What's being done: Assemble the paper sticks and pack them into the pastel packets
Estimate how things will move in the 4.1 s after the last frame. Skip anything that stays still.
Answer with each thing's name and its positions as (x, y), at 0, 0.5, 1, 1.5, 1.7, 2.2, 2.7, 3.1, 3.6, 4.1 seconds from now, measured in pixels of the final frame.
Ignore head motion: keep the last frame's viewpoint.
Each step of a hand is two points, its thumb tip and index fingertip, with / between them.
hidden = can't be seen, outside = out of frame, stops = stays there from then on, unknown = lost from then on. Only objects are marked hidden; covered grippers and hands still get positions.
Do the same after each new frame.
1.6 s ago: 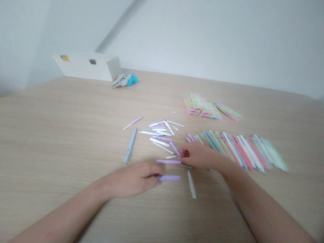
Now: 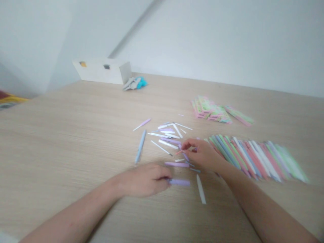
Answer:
purple pen barrel: (178, 182) (179, 181) (180, 182) (180, 182) (179, 182) (179, 182) (179, 182) (180, 181) (179, 173) (174, 159)
thin white pen refill: (161, 148) (161, 148) (161, 148) (154, 158) (152, 160) (152, 160) (152, 160) (152, 160) (152, 160) hidden
white pen barrel: (169, 144) (169, 144) (166, 145) (167, 156) (169, 158) (170, 158) (170, 158) (170, 158) (170, 158) hidden
purple pen barrel: (171, 140) (171, 140) (168, 142) (169, 152) (171, 152) (173, 150) stops
left hand: (168, 183)/(167, 190) (167, 183)/(166, 190) (168, 183)/(167, 189) (167, 183)/(167, 190) (167, 183)/(166, 189) (167, 182)/(166, 189) (167, 183)/(166, 189) (167, 183)/(166, 189) (166, 182)/(165, 188) (170, 167)/(170, 172)
right hand: (186, 150)/(182, 151) (183, 145)/(178, 144) (174, 143)/(167, 138) (175, 151)/(168, 147) (180, 148)/(172, 144) (180, 135)/(175, 134) (172, 136)/(172, 136) (169, 135)/(171, 136) (176, 138)/(176, 140) (183, 158)/(179, 155)

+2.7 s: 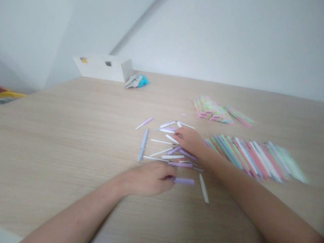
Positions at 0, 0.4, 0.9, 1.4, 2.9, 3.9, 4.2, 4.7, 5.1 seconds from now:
purple pen barrel: (183, 181) (183, 180) (182, 172) (177, 158) (169, 152) (170, 153) (171, 154) (171, 155) (174, 154)
small purple pen insert: hidden hidden hidden hidden (187, 161) (188, 162) (184, 162) (181, 164) hidden
left hand: (170, 181)/(169, 188) (170, 182)/(169, 188) (170, 181)/(169, 187) (174, 166)/(173, 171) (176, 162)/(174, 165) (178, 163)/(174, 166) (180, 165)/(178, 169) (180, 166)/(179, 171) (176, 161)/(178, 163)
right hand: (175, 135)/(174, 135) (171, 135)/(173, 135) (178, 137)/(178, 140) (186, 157)/(182, 154) (191, 156)/(191, 159) (185, 162)/(188, 161) (183, 164)/(180, 162) (182, 165)/(174, 162) (195, 157)/(190, 154)

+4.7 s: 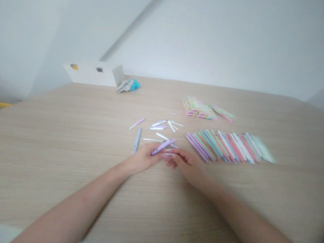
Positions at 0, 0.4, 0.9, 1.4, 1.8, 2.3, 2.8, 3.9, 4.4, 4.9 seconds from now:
purple pen barrel: (161, 147) (164, 147) (168, 151) (170, 153) (166, 154) (171, 149) (172, 150) (170, 154) (170, 161) (169, 162)
left hand: (168, 155)/(168, 160) (166, 152)/(168, 154) (164, 152)/(168, 158) (168, 156)/(174, 157) (168, 158)/(171, 154) (167, 158)/(173, 147) (164, 152)/(172, 149) (168, 160)/(170, 160) (169, 169)/(167, 167) (167, 170)/(165, 169)
right hand: (171, 155)/(165, 154) (181, 147)/(178, 146) (178, 150)/(175, 150) (177, 151)/(173, 152) (178, 152)/(172, 152) (181, 147)/(177, 147) (182, 146)/(178, 146) (177, 151)/(173, 152) (183, 143)/(179, 142) (161, 140)/(159, 139)

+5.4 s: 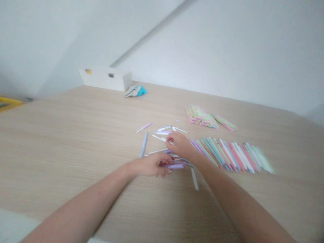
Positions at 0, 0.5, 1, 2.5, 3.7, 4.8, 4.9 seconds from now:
purple pen barrel: (174, 166) (167, 152) (166, 152) (168, 155) (167, 146) (167, 155) (168, 155)
thin white pen refill: (161, 139) (185, 149) (188, 151) (190, 153) (188, 149) (176, 167) (175, 167)
left hand: (172, 173)/(171, 172) (168, 157)/(169, 156) (167, 156)/(168, 156) (168, 158)/(169, 158) (166, 151)/(166, 151) (172, 155)/(168, 153) (171, 155)/(168, 151)
right hand: (168, 142)/(167, 143) (194, 149)/(192, 149) (195, 150)/(193, 150) (192, 152)/(191, 153) (194, 153)/(195, 153) (182, 165)/(178, 164) (181, 164)/(177, 161)

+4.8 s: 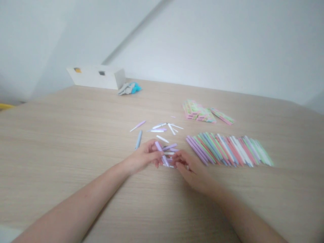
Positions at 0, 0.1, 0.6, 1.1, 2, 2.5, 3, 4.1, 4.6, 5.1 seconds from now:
purple pen barrel: (161, 154) (162, 154) (167, 158) (171, 158) (186, 148) (197, 171) hidden hidden hidden (201, 231)
left hand: (166, 154)/(162, 151) (165, 154)/(163, 150) (166, 157)/(163, 158) (168, 153)/(172, 162) (168, 160)/(172, 162) (168, 160)/(172, 161) (168, 162)/(172, 163) (168, 158)/(170, 161) (166, 160)/(172, 157) (166, 162)/(175, 156)
right hand: (177, 164)/(173, 162) (176, 163)/(172, 159) (177, 158)/(173, 157) (180, 153)/(177, 151) (197, 140)/(192, 143) (188, 145)/(191, 159) outside unknown

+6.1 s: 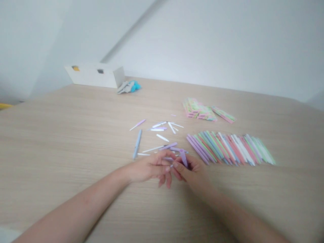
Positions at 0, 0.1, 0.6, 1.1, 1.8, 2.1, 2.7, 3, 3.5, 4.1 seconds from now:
purple pen barrel: (184, 160) (184, 160) (181, 163) (174, 173) (176, 161) (175, 161) (173, 163) stops
small purple pen insert: (169, 159) (170, 159) (166, 157) (165, 154) (168, 157) hidden hidden hidden hidden hidden
left hand: (172, 169)/(178, 160) (172, 171)/(180, 161) (168, 156)/(170, 156) (166, 151)/(168, 153) (169, 158)/(174, 155) (169, 157)/(176, 156) (168, 162)/(169, 160) (170, 165)/(167, 163) (167, 157)/(169, 157) (169, 160)/(168, 158)
right hand: (174, 162)/(178, 170) (174, 162)/(178, 170) (180, 162)/(177, 169) (173, 172)/(172, 179) (182, 165)/(173, 165) (181, 165)/(172, 165) (178, 166)/(169, 164) (176, 169)/(168, 167) (177, 166)/(170, 168) (175, 167)/(170, 171)

